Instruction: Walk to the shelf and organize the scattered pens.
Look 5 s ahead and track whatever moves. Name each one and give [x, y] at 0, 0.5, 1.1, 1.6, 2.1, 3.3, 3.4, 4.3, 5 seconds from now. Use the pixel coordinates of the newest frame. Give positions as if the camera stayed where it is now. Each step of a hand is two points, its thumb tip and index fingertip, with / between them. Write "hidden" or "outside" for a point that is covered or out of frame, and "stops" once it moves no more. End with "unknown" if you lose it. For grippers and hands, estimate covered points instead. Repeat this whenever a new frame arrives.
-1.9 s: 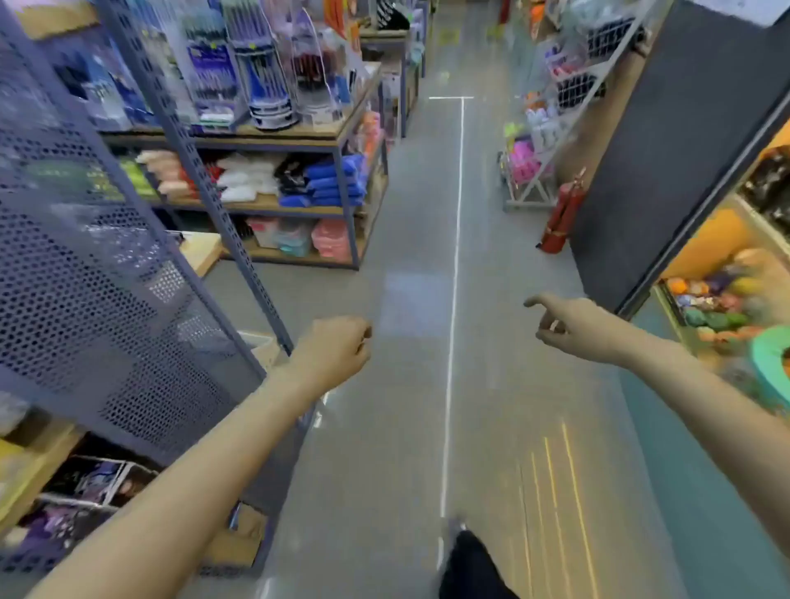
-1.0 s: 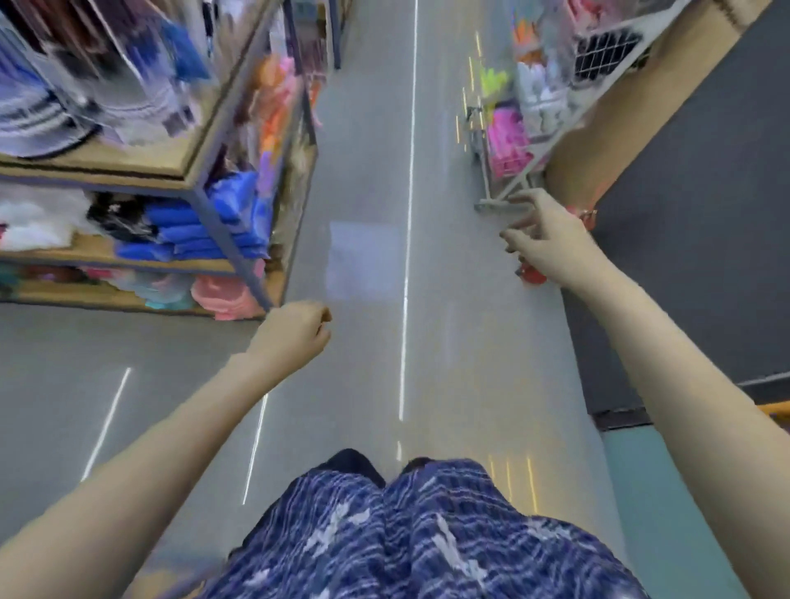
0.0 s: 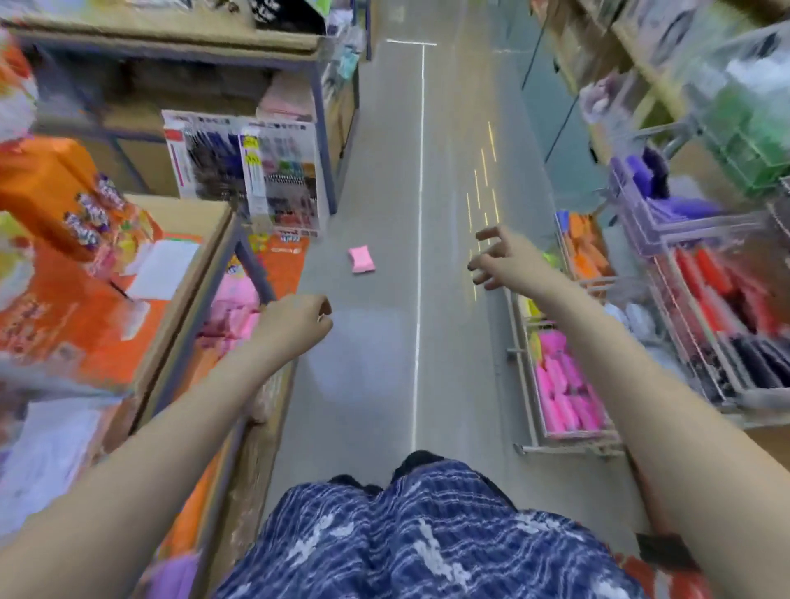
pile of assorted pens: hidden outside outside outside outside [140, 5] [145, 7] [149, 19] [144, 7]
left hand: [321, 315]/[323, 307] [283, 143]/[283, 147] [166, 44]/[169, 50] [71, 10]/[74, 16] outside/[43, 1] outside outside outside outside
right hand: [475, 261]/[474, 238] [373, 84]/[364, 74] [223, 2]/outside outside outside outside outside outside outside

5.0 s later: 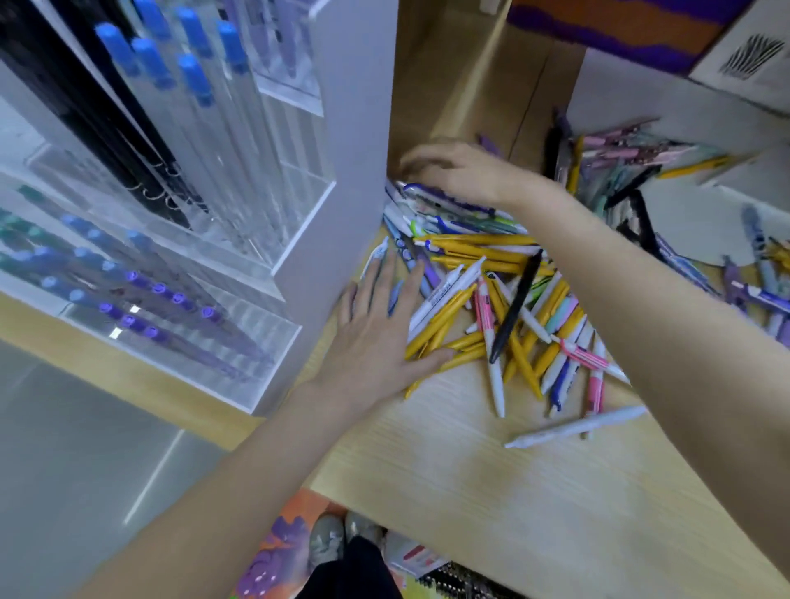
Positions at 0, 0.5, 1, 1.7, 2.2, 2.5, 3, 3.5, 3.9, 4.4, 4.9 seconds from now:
pile of assorted pens: [525, 278] [545, 289] [548, 287] [585, 324] [548, 317] [542, 325] [540, 323] [535, 329] [545, 327] [565, 335] [539, 331]
left hand: [453, 347]/[418, 255] [452, 342]/[409, 250] [458, 309]/[444, 249] [473, 291]/[452, 234] [542, 203]/[534, 169] [518, 190]/[505, 188] [488, 181]/[472, 175] [484, 182]/[462, 171] [538, 238]/[523, 199] [534, 231]/[504, 215] [554, 193]/[547, 195]
right hand: [423, 174]/[399, 166] [428, 195]/[409, 206] [489, 168]/[494, 161] [558, 217]/[549, 200] [615, 137]/[622, 113] [590, 124]/[602, 125] [524, 168]/[514, 164] [582, 156]/[571, 136] [569, 175]/[548, 185] [577, 239]/[563, 227] [672, 193]/[652, 165]

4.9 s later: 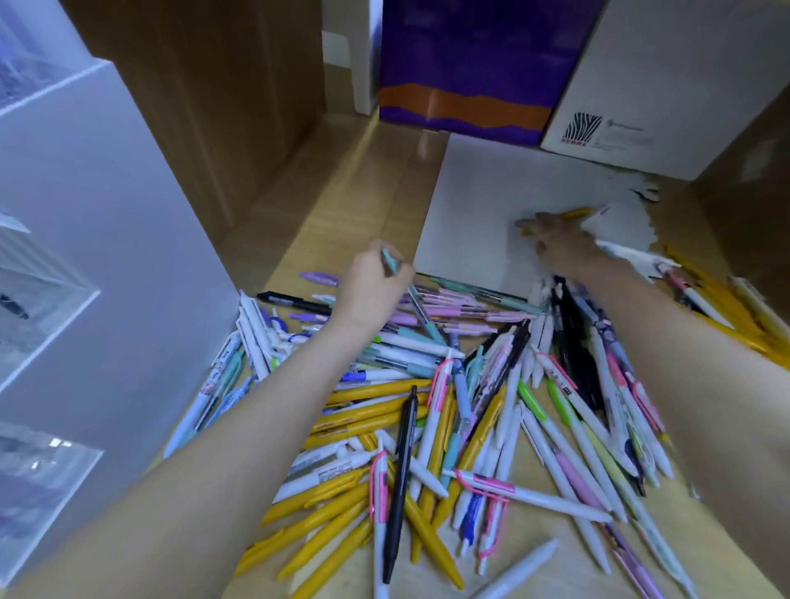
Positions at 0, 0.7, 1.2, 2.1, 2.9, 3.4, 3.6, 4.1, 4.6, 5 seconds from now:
pile of assorted pens: [457, 395] [480, 398] [494, 384] [494, 408] [470, 417] [481, 423] [468, 417] [460, 421] [447, 420] [442, 429]
left hand: [406, 263]/[400, 266] [513, 297]/[502, 254] [603, 326]/[576, 282] [567, 331]/[535, 292] [516, 301]/[494, 293] [560, 314]/[544, 283] [617, 386]/[606, 339] [583, 416]/[573, 359] [541, 401]/[530, 343] [507, 399]/[486, 341]
right hand: [540, 246]/[519, 223] [567, 312]/[548, 286] [666, 284]/[687, 270] [648, 285]/[632, 261] [589, 328]/[571, 308] [762, 365]/[750, 339] [753, 423]/[748, 391] [661, 413]/[644, 375] [590, 303]/[580, 281] [529, 330]/[514, 307]

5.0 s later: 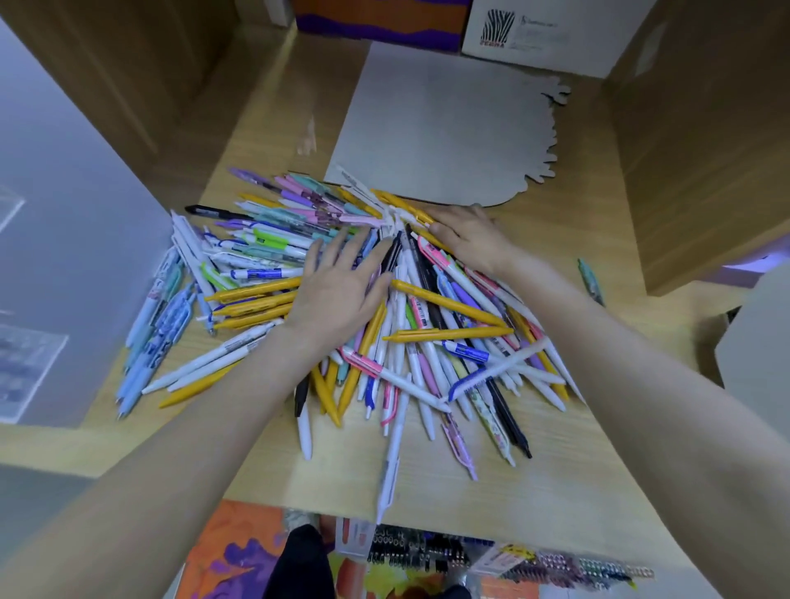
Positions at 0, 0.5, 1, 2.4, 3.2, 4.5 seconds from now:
bunch of mostly yellow pens: hidden [223, 380] [223, 380] [223, 380] [223, 380] [249, 364]
left hand: [390, 271]/[386, 233] [450, 505]/[473, 438] [416, 427]/[418, 380] [435, 429]/[453, 403] [353, 421]/[351, 365] [276, 435]/[219, 347]
right hand: [428, 224]/[421, 207] [573, 439]/[584, 334] [484, 453]/[531, 336] [513, 297]/[518, 265] [394, 492]/[413, 407] [353, 456]/[415, 409]

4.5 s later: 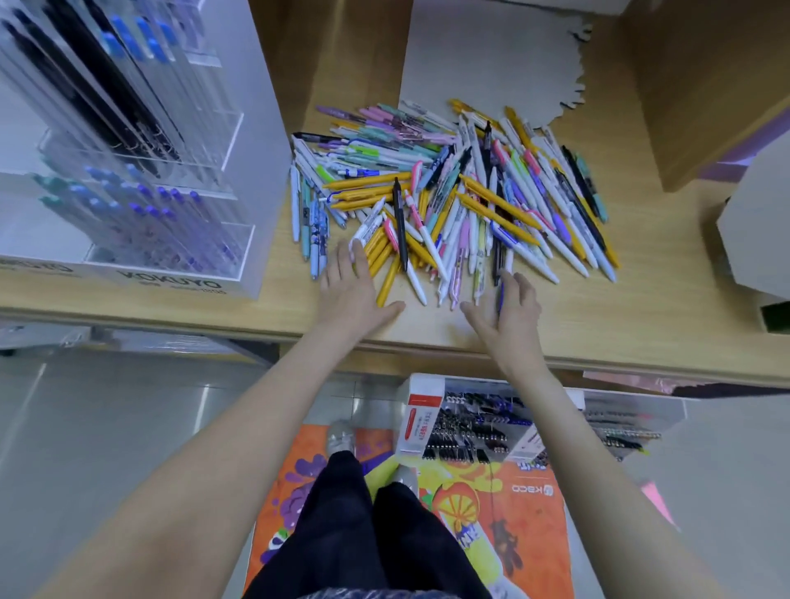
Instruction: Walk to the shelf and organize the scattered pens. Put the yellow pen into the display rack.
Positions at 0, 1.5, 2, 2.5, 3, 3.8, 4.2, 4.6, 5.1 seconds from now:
bunch of mostly yellow pens: [375, 249] [262, 334] [135, 308] outside outside outside outside outside outside
bunch of black, pink and yellow pens: hidden [453, 271] [306, 240] outside outside outside outside outside outside
yellow pen: hidden [263, 324] [65, 293] hidden hidden outside outside stops
left hand: [402, 298]/[353, 236] [274, 322]/[286, 323] [153, 305]/[161, 314] outside outside outside outside outside outside
right hand: [465, 303]/[502, 272] [446, 280]/[472, 304] [259, 228]/[275, 263] outside outside outside outside outside outside

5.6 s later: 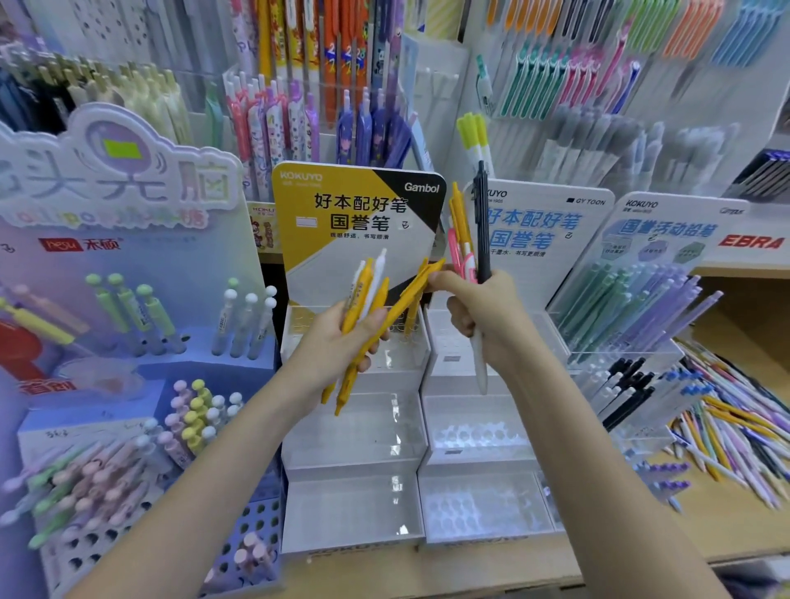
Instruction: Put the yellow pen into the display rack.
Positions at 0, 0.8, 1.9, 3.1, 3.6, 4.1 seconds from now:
bunch of mostly yellow pens: [354, 324] [338, 324] [322, 328] [337, 294] [337, 288] [329, 316]
bunch of black, pink and yellow pens: [473, 262] [454, 243] [397, 241] [446, 279] [421, 264] [465, 243]
yellow pen: [397, 309] [427, 296] [400, 314] [404, 301] stops
yellow pen: hidden hidden hidden [408, 333] [422, 304] [430, 288]
white pen: [373, 287] [351, 286] [334, 286] [358, 273] [358, 264] [349, 286]
left hand: [387, 307]/[386, 315] [352, 306]/[359, 313] [337, 306]/[344, 312] [366, 293]/[365, 311] [364, 270]/[374, 294] [341, 300]/[351, 307]
right hand: [428, 279]/[439, 281] [453, 264]/[454, 265] [408, 263]/[420, 262] [413, 318]/[423, 319] [412, 285]/[425, 293] [445, 262]/[453, 278]

